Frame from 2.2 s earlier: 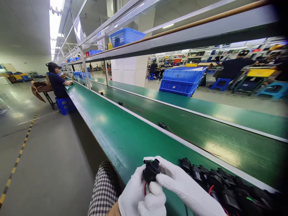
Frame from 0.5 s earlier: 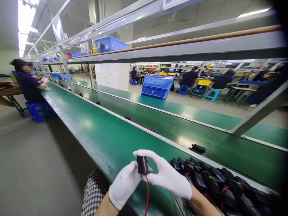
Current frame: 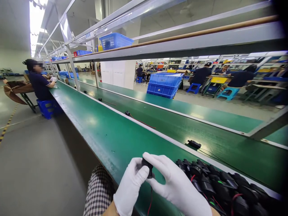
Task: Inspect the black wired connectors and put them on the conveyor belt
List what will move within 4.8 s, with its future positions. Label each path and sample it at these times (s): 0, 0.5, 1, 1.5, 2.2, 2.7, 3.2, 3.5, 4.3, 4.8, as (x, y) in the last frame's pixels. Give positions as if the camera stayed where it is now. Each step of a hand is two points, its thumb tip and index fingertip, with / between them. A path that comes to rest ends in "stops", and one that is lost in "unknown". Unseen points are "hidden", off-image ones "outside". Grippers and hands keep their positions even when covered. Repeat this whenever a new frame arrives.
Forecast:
black connector with red wire: (147, 167) (148, 163) (153, 170) (158, 168) (152, 166) (245, 113) (182, 118) (158, 120) stops
black connector with red wire: (172, 173) (172, 173) (172, 173) (172, 173) (172, 173) (172, 173) (172, 173) (172, 173) (149, 170) (155, 176)
left hand: (146, 165)/(149, 163) (140, 159)/(155, 174) (155, 181)/(150, 166) (158, 187)/(149, 165) (147, 168)/(155, 195) (141, 169)/(138, 161) (144, 172)/(144, 167) (145, 171)/(146, 168) (141, 168)/(159, 180) (149, 172)/(162, 176)
right hand: (152, 175)/(143, 154) (154, 169)/(142, 153) (158, 187)/(154, 153) (158, 181)/(153, 164) (153, 176)/(142, 166) (233, 116)/(235, 116) unknown

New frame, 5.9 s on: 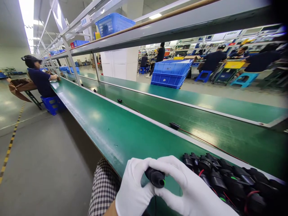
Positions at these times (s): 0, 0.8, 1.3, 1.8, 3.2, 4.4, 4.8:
black connector with red wire: (156, 177) (153, 167) (272, 123) hidden (151, 113) stops
black connector with red wire: (191, 174) (191, 174) (191, 174) (191, 174) (153, 159) (148, 159) (148, 161)
left hand: (160, 183)/(156, 164) (143, 162)/(161, 182) (146, 167)/(144, 159) (147, 167)/(146, 162) unknown
right hand: (158, 185)/(149, 166) (155, 171)/(151, 168) (263, 120)/(272, 118) (212, 147)/(214, 142) (155, 168)/(149, 150) (152, 167)/(147, 150) (156, 171)/(154, 145)

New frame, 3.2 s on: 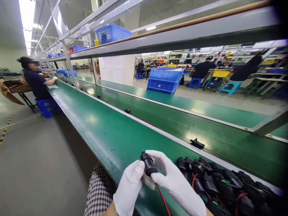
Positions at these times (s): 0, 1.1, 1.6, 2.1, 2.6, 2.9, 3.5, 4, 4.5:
black connector with red wire: (149, 164) (145, 164) (144, 166) (151, 170) (143, 165) (155, 166) hidden hidden (186, 137)
black connector with red wire: (193, 164) (193, 164) (193, 164) (193, 164) (193, 164) (193, 164) (193, 164) (193, 164) (157, 166)
right hand: (151, 173)/(146, 155) (149, 172)/(143, 155) (152, 177)/(150, 150) (150, 176)/(147, 164) (149, 163)/(146, 163) (157, 162)/(151, 161) (239, 139)/(243, 140) (201, 152)/(204, 150) (161, 175)/(150, 155)

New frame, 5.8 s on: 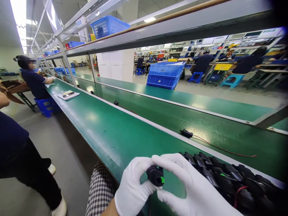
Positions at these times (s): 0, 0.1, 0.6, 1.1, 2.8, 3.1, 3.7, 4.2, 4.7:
black connector with red wire: (156, 175) (156, 175) (154, 165) (151, 168) (255, 152) stops
black connector with red wire: (181, 159) (181, 159) (181, 159) (181, 159) (181, 159) (167, 144) (155, 161) (158, 171) (161, 175)
left hand: (159, 182)/(159, 162) (159, 182)/(157, 160) (153, 173)/(148, 164) (145, 163)/(157, 185) (144, 168)/(142, 161) (140, 160)/(143, 159) (148, 156)/(160, 161) (166, 184)/(163, 165) (163, 182)/(164, 164)
right hand: (156, 189)/(151, 161) (156, 185)/(151, 162) (157, 166)/(151, 162) (155, 172)/(144, 160) (191, 150)/(192, 145) (166, 149)/(165, 143) (160, 173)/(148, 151) (164, 189)/(158, 155) (161, 181)/(155, 159)

